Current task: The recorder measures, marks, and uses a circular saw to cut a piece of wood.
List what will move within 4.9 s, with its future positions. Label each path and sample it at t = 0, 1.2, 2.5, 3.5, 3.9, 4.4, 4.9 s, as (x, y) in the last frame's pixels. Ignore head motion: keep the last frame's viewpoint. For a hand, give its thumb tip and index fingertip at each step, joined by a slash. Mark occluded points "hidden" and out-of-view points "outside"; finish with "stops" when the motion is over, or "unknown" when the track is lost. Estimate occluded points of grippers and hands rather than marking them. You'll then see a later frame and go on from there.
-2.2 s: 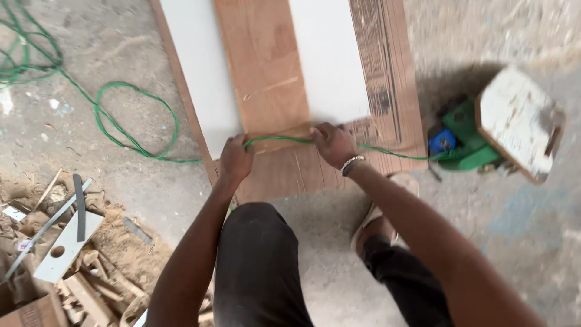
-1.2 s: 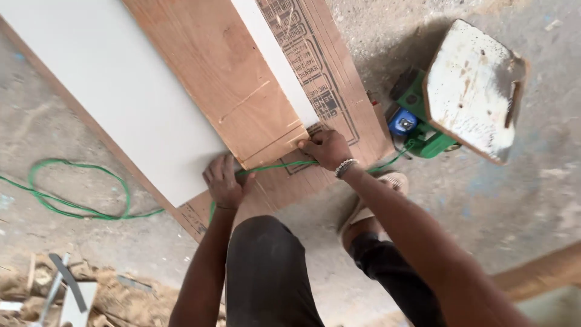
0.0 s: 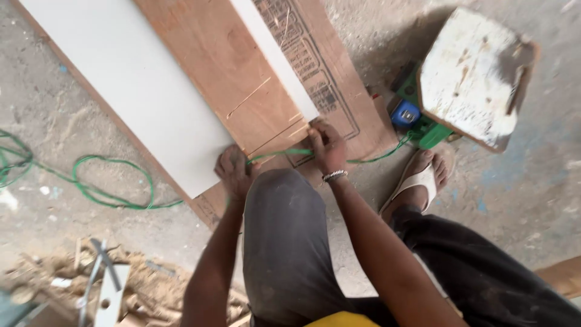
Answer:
long plywood guide plank: (227, 68) (230, 67) (204, 36) (215, 81) stops
green circular saw with wooden base: (468, 84) (468, 84) (468, 84) (453, 83) (458, 83) (505, 22) (389, 97)
green power cord: (177, 203) (177, 203) (258, 219) (217, 272) (213, 284) (281, 257) (293, 259)
left hand: (260, 163)/(241, 146) (264, 161)/(242, 147) (318, 247)/(309, 231) (214, 305)/(203, 310) (207, 310)/(179, 271) (395, 292)/(396, 244) (404, 296)/(389, 260)
right hand: (310, 130)/(313, 125) (308, 125)/(311, 125) (303, 125)/(319, 126) (424, 111)/(416, 109) (436, 113)/(429, 111) (541, 66)/(532, 64) (420, 122)/(414, 100)

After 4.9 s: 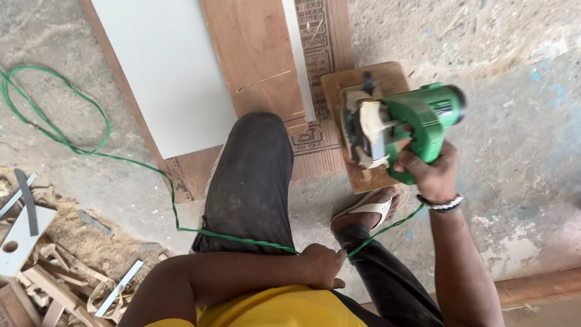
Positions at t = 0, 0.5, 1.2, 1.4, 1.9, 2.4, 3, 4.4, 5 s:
green circular saw with wooden base: (392, 125) (355, 134) (344, 137) (345, 136) (345, 130) (344, 126) (343, 128) (341, 116) (341, 108)
left hand: (343, 288)/(336, 258) (342, 293)/(334, 265) (357, 287)/(337, 274) (359, 287)/(338, 273) (360, 286)/(338, 273) (360, 286)/(341, 268) (360, 286)/(340, 268) (363, 286)/(345, 267) (364, 284)/(348, 259)
right hand: (403, 152)/(404, 135) (387, 169)/(357, 159) (380, 174)/(356, 172) (381, 172)/(356, 169) (382, 167)/(359, 167) (381, 162)/(358, 162) (378, 166)/(354, 160) (379, 157)/(356, 157) (381, 149)/(357, 149)

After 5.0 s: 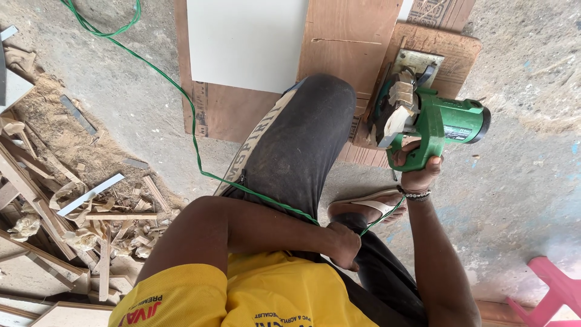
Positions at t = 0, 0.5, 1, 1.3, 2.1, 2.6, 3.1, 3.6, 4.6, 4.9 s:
green circular saw with wooden base: (428, 106) (432, 97) (438, 86) (441, 78) (454, 53) (460, 41) (470, 30) (478, 19) outside outside
green power cord: (263, 197) (262, 198) (263, 198) (264, 196) (269, 193) (298, 134) (283, 30) (284, 18) (276, 25) (274, 25)
left hand: (356, 272)/(345, 243) (359, 271)/(348, 241) (360, 268)/(352, 236) (361, 264)/(356, 231) (353, 233)/(361, 215) (378, 162)/(370, 159) (370, 64)/(344, 58) (355, 21)/(348, 24) (350, 25)/(342, 28) (348, 23)/(340, 27)
right hand: (441, 163)/(407, 150) (446, 153)/(412, 141) (455, 143)/(416, 132) (459, 134)/(419, 124) (475, 115)/(429, 106) (484, 105)/(435, 98) (488, 87)/(440, 82) (496, 63)/(446, 65) (537, 24)/(473, 23) (548, 3)/(477, 11)

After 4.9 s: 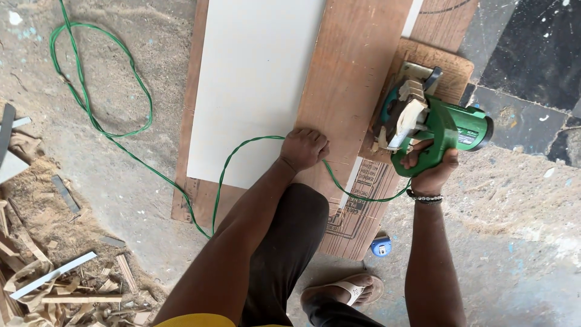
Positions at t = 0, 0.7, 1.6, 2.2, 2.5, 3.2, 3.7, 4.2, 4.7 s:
green circular saw with wooden base: (427, 114) (441, 91) (466, 45) outside (467, 3) outside outside outside outside
green power cord: (267, 137) (270, 137) (283, 37) (292, 15) outside outside outside stops
left hand: (326, 142)/(319, 144) (326, 142)/(319, 144) (346, 50)/(335, 49) outside outside outside outside outside outside
right hand: (463, 160)/(419, 150) (476, 135)/(429, 124) (496, 62)/(447, 71) (509, 41)/(453, 50) (492, 51)/(452, 53) (495, 34)/(450, 43) (512, 9)/(458, 28) outside outside

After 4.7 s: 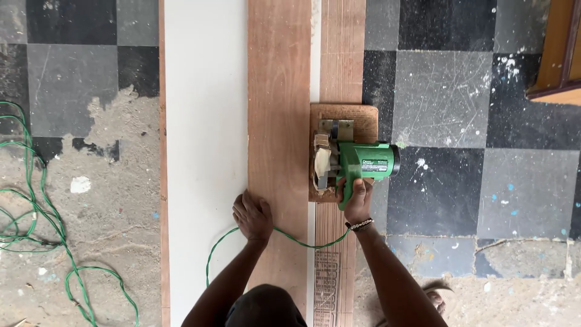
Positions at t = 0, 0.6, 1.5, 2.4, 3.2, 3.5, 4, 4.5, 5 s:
green circular saw with wooden base: (349, 156) (351, 139) (355, 104) (350, 62) (347, 42) (351, 26) outside outside outside
green power cord: (227, 233) (228, 194) (238, 138) (233, 137) (230, 128) (229, 128) (230, 125) (229, 34) outside
left hand: (263, 199)/(245, 191) (269, 158)/(245, 148) (278, 104)/(260, 88) (276, 101)/(258, 86) (273, 98)/(255, 84) (272, 97)/(255, 83) (272, 97)/(255, 82) (275, 10)/outside outside
right hand: (361, 180)/(340, 184) (364, 152)/(344, 160) (370, 121)/(347, 132) (369, 72)/(345, 89) (363, 59)/(341, 77) (364, 40)/(340, 61) outside/(343, 25) outside outside

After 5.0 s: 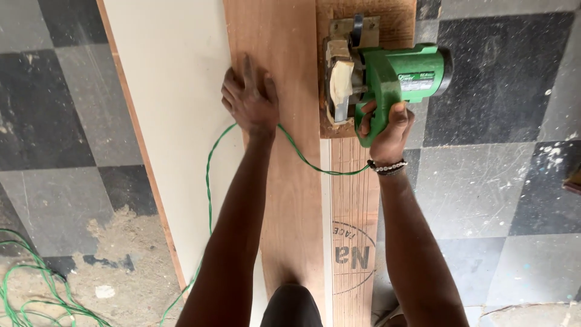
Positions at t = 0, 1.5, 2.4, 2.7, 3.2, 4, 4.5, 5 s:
green circular saw with wooden base: (378, 73) (377, 19) outside outside outside outside outside outside
green power cord: (226, 131) (219, 127) (224, 116) (215, 67) (211, 11) outside outside outside
left hand: (269, 74)/(245, 56) (271, 74)/(243, 49) (272, 62)/(248, 41) (273, 16)/outside outside outside outside outside
right hand: (406, 107)/(368, 112) (402, 65)/(362, 83) (413, 5)/(371, 32) outside/(373, 3) outside outside outside outside

